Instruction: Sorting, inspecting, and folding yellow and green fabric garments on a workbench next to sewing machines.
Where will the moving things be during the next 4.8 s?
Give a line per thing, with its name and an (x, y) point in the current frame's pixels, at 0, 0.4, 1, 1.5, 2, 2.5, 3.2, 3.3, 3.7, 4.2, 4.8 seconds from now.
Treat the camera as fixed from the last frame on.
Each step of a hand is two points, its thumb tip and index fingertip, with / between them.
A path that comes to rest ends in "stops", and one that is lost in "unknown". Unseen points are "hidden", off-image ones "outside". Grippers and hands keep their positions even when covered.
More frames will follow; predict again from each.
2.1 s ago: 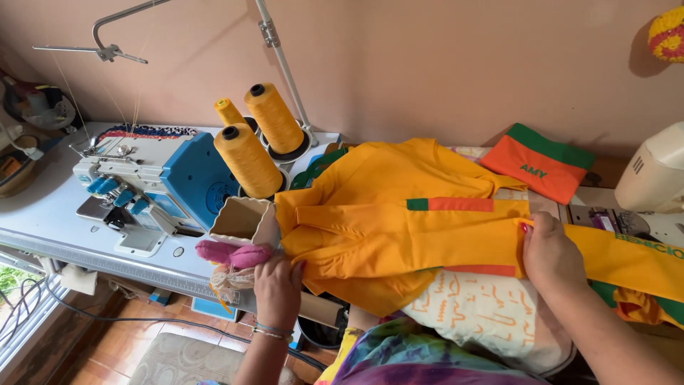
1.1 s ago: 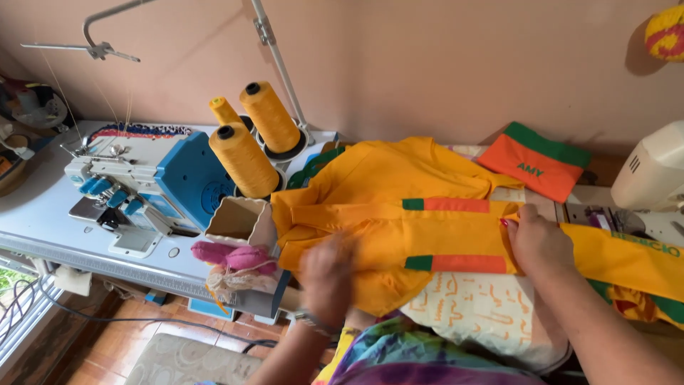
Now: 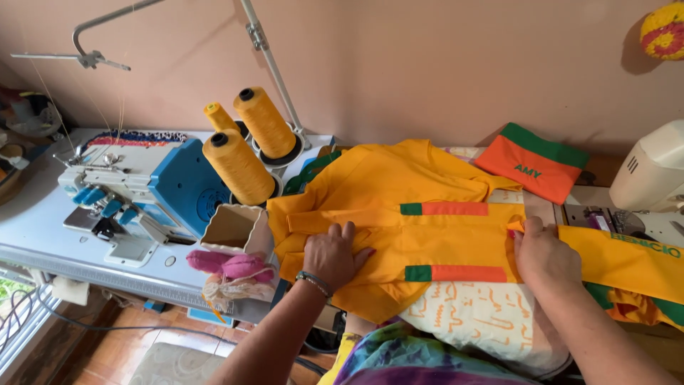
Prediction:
yellow BENICIO shirt with orange and green panel: (411, 242) (423, 241) (480, 243) (448, 280) (415, 270) (434, 274) (474, 230) (498, 211) (484, 293) (492, 260) (480, 253)
left hand: (373, 248)/(348, 234) (420, 251)/(421, 227) (441, 261)/(444, 226) (436, 267)/(426, 255) (316, 261)/(322, 238) (422, 303)/(417, 253) (457, 201)/(459, 203) (459, 196)/(464, 194) (441, 315)/(466, 312) (451, 260)/(429, 274) (445, 239)/(430, 213)
right hand: (516, 232)/(529, 232) (509, 229)/(532, 225) (587, 184)/(566, 172) (393, 243)/(401, 206) (427, 244)/(419, 219) (484, 270)/(478, 258) (511, 243)/(506, 220) (524, 228)/(528, 206) (518, 337)/(495, 321) (517, 273)/(536, 286) (517, 257)/(512, 232)

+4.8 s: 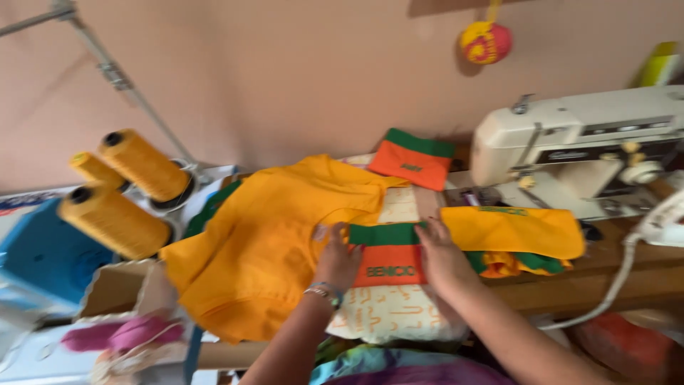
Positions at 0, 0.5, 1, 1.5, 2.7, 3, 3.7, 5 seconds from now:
yellow BENICIO shirt with orange and green panel: (387, 255) (378, 246) (389, 248) (386, 255) (386, 255) (386, 255) (392, 279) (399, 162)
small yellow BENICIO cap with green trim: (513, 235) (514, 234) (528, 228) hidden (417, 301) (399, 244) (397, 247) (404, 139)
left hand: (360, 247)/(342, 225) (446, 259)/(442, 221) (461, 269)/(454, 230) (421, 291)/(458, 274) (400, 310)/(378, 275) (378, 250)/(357, 220) (386, 248)/(354, 231) (384, 122)/(378, 114)
right hand: (423, 248)/(415, 226) (559, 231)/(583, 232) (561, 225)/(564, 217) (517, 381)/(490, 377) (439, 307)/(440, 280) (414, 241)/(424, 223) (401, 244)/(424, 223) (427, 137)/(432, 124)

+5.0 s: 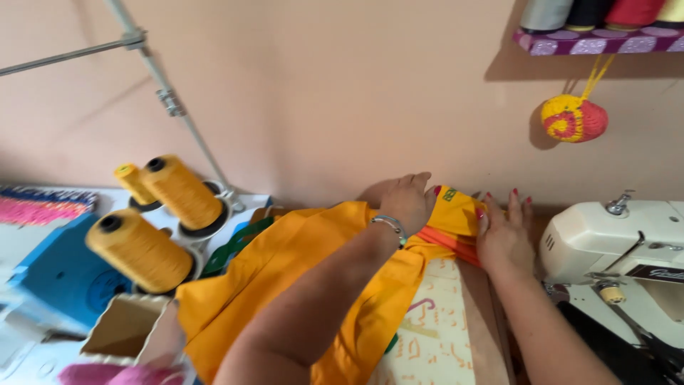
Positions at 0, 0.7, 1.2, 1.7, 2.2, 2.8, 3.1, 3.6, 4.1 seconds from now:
yellow BENICIO shirt with orange and green panel: (447, 240) (478, 281) stops
small yellow BENICIO cap with green trim: (455, 212) (475, 221) stops
yellow LIAM shirt with orange and green panel: (294, 273) (307, 295) (303, 302) (320, 323) (329, 273) (389, 359) (375, 358) (375, 350) (385, 374)
left hand: (435, 189)/(427, 177) outside/(323, 371) (299, 369)/(305, 363) (335, 241)/(324, 236) unknown
right hand: (481, 214)/(489, 199) (414, 294)/(401, 264) (410, 273)/(395, 261) (357, 258)/(368, 204) (515, 278)/(512, 266) (425, 249)/(426, 239) outside outside outside

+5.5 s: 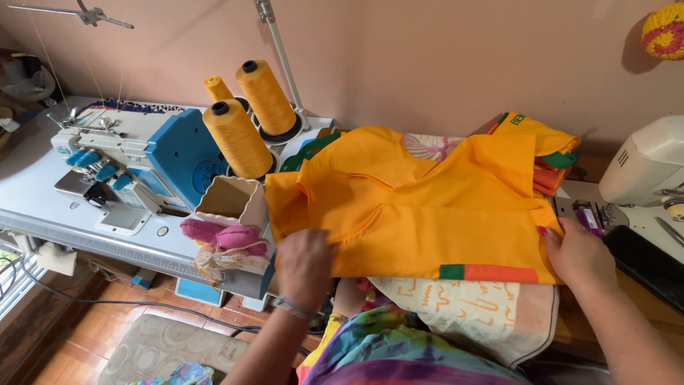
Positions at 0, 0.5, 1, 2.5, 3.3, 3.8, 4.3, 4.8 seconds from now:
left hand: (335, 243)/(327, 244) (384, 215)/(369, 219) (458, 257)/(448, 222) (394, 227)/(388, 229) (468, 230)/(466, 198) (445, 237)/(450, 204) (403, 234)/(410, 231) (470, 224)/(468, 195)
right hand: (549, 229)/(556, 227) (552, 233)/(557, 218) (473, 247)/(466, 224) (572, 226)/(549, 222) (486, 214)/(494, 201) (559, 202)/(548, 202) (561, 252)/(540, 230) (480, 215)/(467, 194)

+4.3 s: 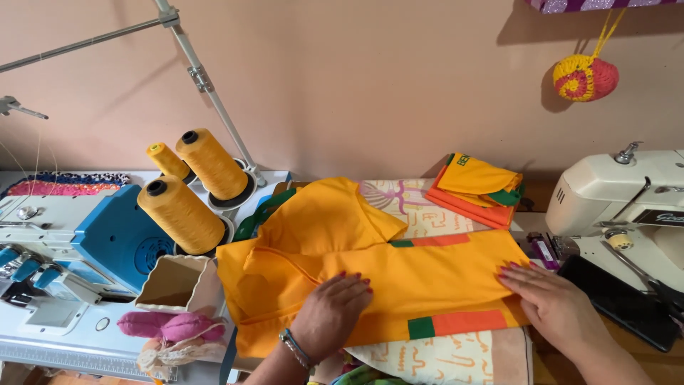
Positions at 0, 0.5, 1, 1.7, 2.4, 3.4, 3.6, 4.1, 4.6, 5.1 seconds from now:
yellow LIAM shirt with orange and green panel: (385, 289) (382, 291) (389, 291) (385, 293) (501, 309) (420, 308) (432, 308) (437, 302) (462, 285) (447, 348)
left hand: (364, 303)/(371, 297) (431, 276)/(426, 245) (265, 276)/(265, 267) (353, 271)/(356, 246) (499, 314)/(496, 277) (410, 366)/(416, 320) (415, 287)/(434, 266) (447, 287)/(439, 273) (374, 275)/(402, 294) (409, 366)/(437, 357)
right hand: (522, 295)/(499, 275) (441, 263)/(426, 242) (503, 253)/(515, 241) (494, 271)/(512, 281) (579, 268)/(563, 255) (479, 272)/(479, 254) (493, 300)/(490, 286) (487, 342)/(481, 297) (505, 371)/(510, 325) outside/(458, 373)

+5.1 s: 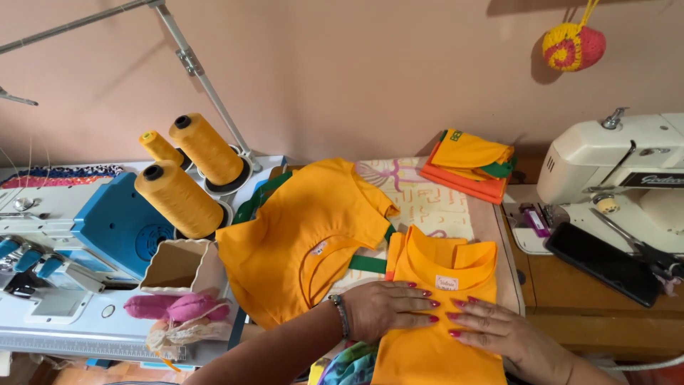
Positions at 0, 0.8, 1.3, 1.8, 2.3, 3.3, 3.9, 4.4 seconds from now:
yellow LIAM shirt with orange and green panel: (441, 310) (445, 313) (438, 310) (436, 312) (436, 261) (449, 249) (478, 140) (472, 145)
left hand: (405, 329)/(432, 319) (407, 269)/(391, 277) (397, 267)/(384, 257) (403, 334)/(427, 320) (407, 249)/(395, 250) (421, 223)/(398, 196) (453, 119)/(438, 101) (430, 141)/(435, 108)
right hand: (478, 346)/(452, 333) (491, 279)/(495, 257) (485, 278)/(486, 242) (477, 353)/(450, 337) (472, 260)/(470, 249) (481, 248)/(491, 215) (503, 144)/(502, 118) (508, 175)/(504, 154)

